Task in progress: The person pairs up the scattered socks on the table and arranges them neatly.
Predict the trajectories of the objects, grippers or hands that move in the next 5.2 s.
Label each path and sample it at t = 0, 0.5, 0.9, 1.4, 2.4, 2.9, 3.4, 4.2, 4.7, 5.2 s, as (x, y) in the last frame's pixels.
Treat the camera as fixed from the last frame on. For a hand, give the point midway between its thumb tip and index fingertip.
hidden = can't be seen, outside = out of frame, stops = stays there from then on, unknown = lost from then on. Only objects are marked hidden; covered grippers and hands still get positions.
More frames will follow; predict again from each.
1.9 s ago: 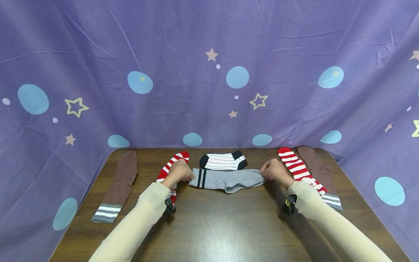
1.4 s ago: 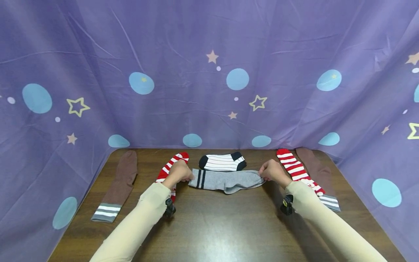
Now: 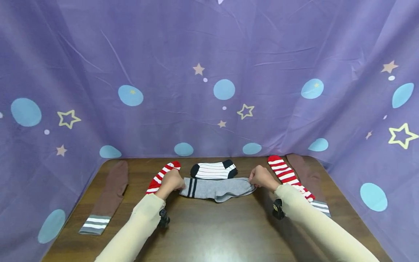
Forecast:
red and white striped Santa sock: (287, 176) (287, 176) (287, 176) (287, 176) (291, 179) (292, 179) (295, 181) (291, 181) (287, 181) (279, 170)
left hand: (177, 186) (196, 169) (240, 176) (273, 188) unknown
right hand: (247, 182) (252, 173) (267, 160) (275, 161) (269, 167) (269, 168) (270, 171) (272, 169) (275, 165) (281, 160)

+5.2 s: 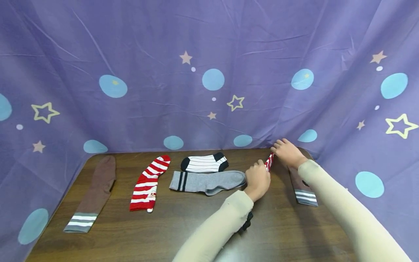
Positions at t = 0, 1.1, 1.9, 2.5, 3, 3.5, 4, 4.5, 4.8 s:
red and white striped Santa sock: (269, 162) (241, 140) (222, 152) (217, 164) (213, 176) (210, 184) (209, 189) (208, 196) (208, 200)
right hand: (271, 152) (260, 130) (241, 142) (234, 154) (230, 163) (228, 174) (228, 182) (228, 187) (228, 191)

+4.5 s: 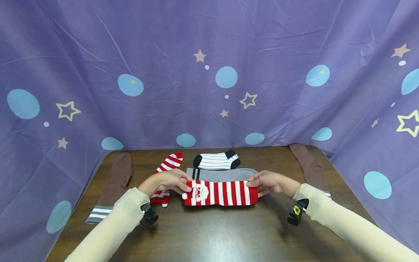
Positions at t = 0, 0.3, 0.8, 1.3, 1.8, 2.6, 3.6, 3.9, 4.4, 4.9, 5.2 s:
red and white striped Santa sock: (221, 194) (221, 197) (222, 200) (221, 194) (220, 198) (219, 202) (219, 201) (220, 200) (220, 199) (219, 200) (211, 202)
left hand: (188, 187) (187, 194) (187, 195) (188, 189) (186, 193) (184, 197) (186, 195) (188, 194) (187, 192) stops
right hand: (241, 186) (241, 189) (240, 192) (239, 188) (240, 191) (241, 195) (241, 193) (242, 190) stops

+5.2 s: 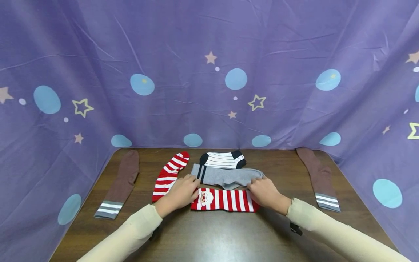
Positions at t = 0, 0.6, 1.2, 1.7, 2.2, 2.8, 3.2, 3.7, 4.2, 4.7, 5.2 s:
red and white striped Santa sock: (168, 176) (168, 176) (168, 176) (168, 176) (165, 175) (164, 176) (164, 177) (163, 176) (162, 171) (172, 162) (197, 164)
left hand: (194, 189) (185, 181) (168, 177) (159, 181) (164, 189) (166, 194) (164, 195) (159, 193) (148, 181) (151, 167) (167, 163)
right hand: (246, 190) (237, 177) (207, 159) (185, 160) (177, 164) (173, 168) (174, 168) (174, 168) (172, 159) (183, 156) (204, 159)

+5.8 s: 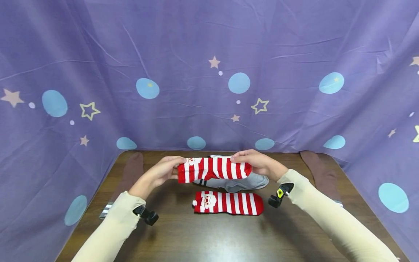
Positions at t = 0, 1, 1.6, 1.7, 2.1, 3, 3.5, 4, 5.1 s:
red and white striped Santa sock: (213, 168) (225, 171) (226, 171) (226, 170) (227, 166) (226, 176) (227, 183) (228, 191) (227, 199)
left hand: (182, 163) (192, 167) (192, 167) (191, 167) (191, 166) (191, 172) (193, 178) (193, 185) (195, 193)
right hand: (226, 161) (246, 164) (252, 165) (252, 164) (253, 162) (254, 171) (254, 179) (255, 185) (253, 194)

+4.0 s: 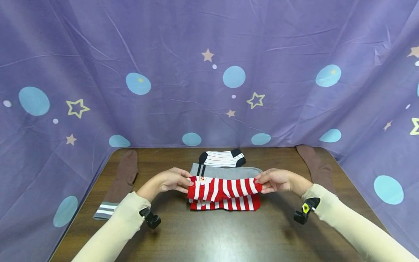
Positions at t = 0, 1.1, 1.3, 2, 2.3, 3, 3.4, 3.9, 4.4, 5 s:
red and white striped Santa sock: (224, 188) (223, 197) stops
left hand: (189, 183) (190, 191) (191, 191) (191, 194) (191, 196) (191, 198) (192, 193) stops
right hand: (251, 182) (250, 191) (249, 190) (248, 193) stops

